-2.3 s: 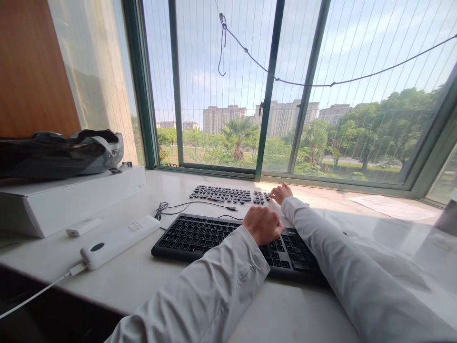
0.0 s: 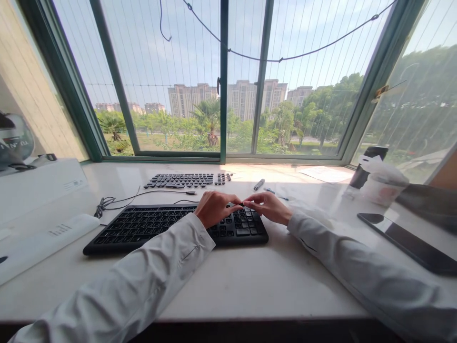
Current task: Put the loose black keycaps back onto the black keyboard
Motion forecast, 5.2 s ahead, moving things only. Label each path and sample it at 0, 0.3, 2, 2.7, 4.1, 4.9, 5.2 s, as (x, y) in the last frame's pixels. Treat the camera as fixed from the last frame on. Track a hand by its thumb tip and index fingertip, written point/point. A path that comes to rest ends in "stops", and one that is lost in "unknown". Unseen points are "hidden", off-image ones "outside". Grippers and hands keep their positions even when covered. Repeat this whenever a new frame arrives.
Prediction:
small black keycap: (242, 204) (243, 207) (242, 214) (241, 218) hidden hidden hidden
left hand: (242, 207)/(241, 203) (242, 212)/(241, 209) (235, 215)/(235, 218) (238, 214)/(231, 222) (230, 206)/(233, 208) (228, 204)/(227, 205) (226, 203)/(226, 203)
right hand: (244, 203)/(243, 206) (245, 208)/(243, 211) (246, 215)/(249, 221) (246, 218)/(253, 223) (249, 221)/(244, 222) (239, 180)/(242, 183) (233, 175)/(233, 173)

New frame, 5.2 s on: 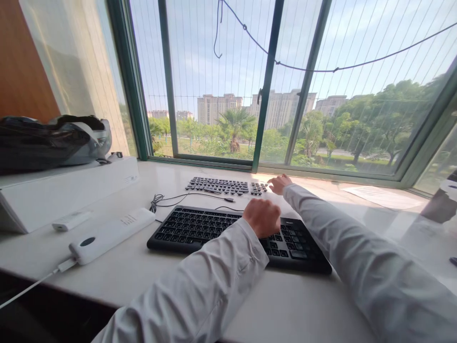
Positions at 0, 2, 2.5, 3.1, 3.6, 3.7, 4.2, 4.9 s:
left hand: (275, 217)/(273, 217) (280, 224)/(290, 225) (281, 227)/(288, 228) (289, 227)/(283, 231) (280, 222)/(280, 224) (276, 219)/(276, 221) stops
right hand: (269, 186)/(268, 183) (294, 227)/(289, 227) (293, 227)/(292, 232) (298, 231)/(304, 239) (298, 227)/(292, 229) (298, 229)/(293, 231) (309, 246)/(300, 248) (300, 232)/(292, 231)

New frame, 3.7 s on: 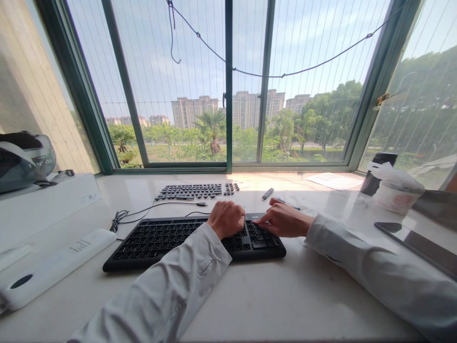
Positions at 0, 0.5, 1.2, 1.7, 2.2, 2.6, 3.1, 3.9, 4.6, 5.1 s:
small black keycap: hidden hidden hidden hidden hidden hidden (236, 188) (257, 213) (256, 236) (256, 238)
left hand: (242, 216)/(243, 218) (241, 216)/(242, 218) (241, 216)/(241, 219) (237, 215)/(237, 215) (237, 214)/(236, 214) (236, 214)/(237, 213) (236, 214)/(237, 213) (252, 218)/(254, 206) (255, 239)/(254, 235) (250, 240)/(254, 241)
right hand: (259, 222)/(258, 225) (267, 236)/(261, 240) (261, 225)/(257, 224) (245, 191)/(248, 191) (238, 188)/(240, 190) (239, 189)/(241, 189) (239, 186)/(243, 191) (267, 219)/(261, 218) (263, 238)/(258, 237) (264, 241)/(258, 241)

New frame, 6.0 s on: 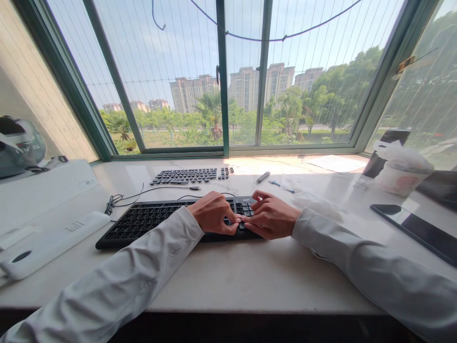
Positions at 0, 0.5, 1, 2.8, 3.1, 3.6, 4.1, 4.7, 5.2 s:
small black keycap: hidden hidden hidden hidden hidden (240, 188) (236, 188) (242, 204) (241, 211)
left hand: (235, 223)/(232, 227) (235, 222)/(237, 224) (229, 201)/(224, 205) (222, 193)/(219, 197) (222, 193)/(219, 197) (222, 193)/(219, 196) (221, 193)/(219, 197) (225, 192)/(222, 198) (229, 198)/(225, 203)
right hand: (248, 224)/(256, 228) (248, 223)/(255, 227) (251, 227)/(245, 229) unknown

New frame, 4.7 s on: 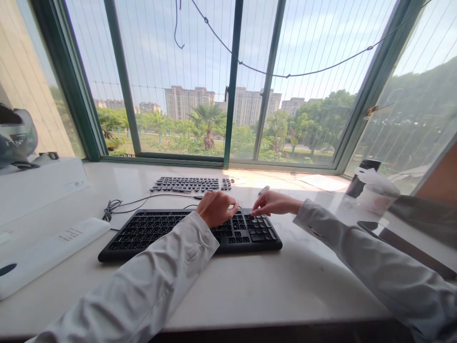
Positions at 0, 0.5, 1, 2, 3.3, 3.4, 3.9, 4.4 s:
small black keycap: (252, 215) (251, 222) stops
left hand: (237, 203)/(232, 209) (241, 209)/(235, 214) (242, 212)/(236, 216) (242, 212)/(236, 216) (242, 212)/(235, 217) (242, 213)/(235, 217) (242, 213)/(236, 216) (246, 227)/(252, 229)
right hand: (251, 214)/(253, 214) (250, 225)/(251, 222) (249, 224)/(250, 219) (250, 224)/(249, 219) (253, 228)/(249, 223) stops

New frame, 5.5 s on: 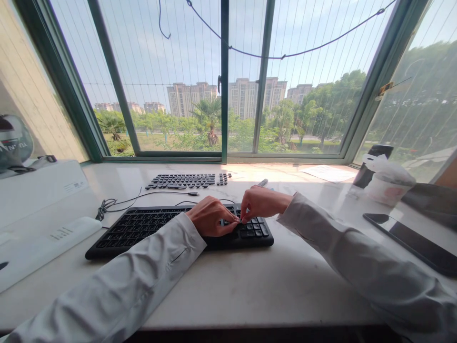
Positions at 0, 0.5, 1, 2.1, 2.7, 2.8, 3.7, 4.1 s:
left hand: (235, 224)/(241, 227) (235, 227)/(244, 228) (235, 226)/(240, 227) (236, 224)/(243, 225) (237, 227)/(237, 228) (237, 226)/(238, 227) (232, 210)/(228, 214) (232, 210)/(227, 214)
right hand: (245, 222)/(241, 218) (243, 223)/(242, 218) (242, 223)/(242, 219) (242, 222)/(242, 217) (243, 222)/(242, 222) (243, 222)/(243, 222) (242, 230)/(242, 228) (240, 222)/(242, 219)

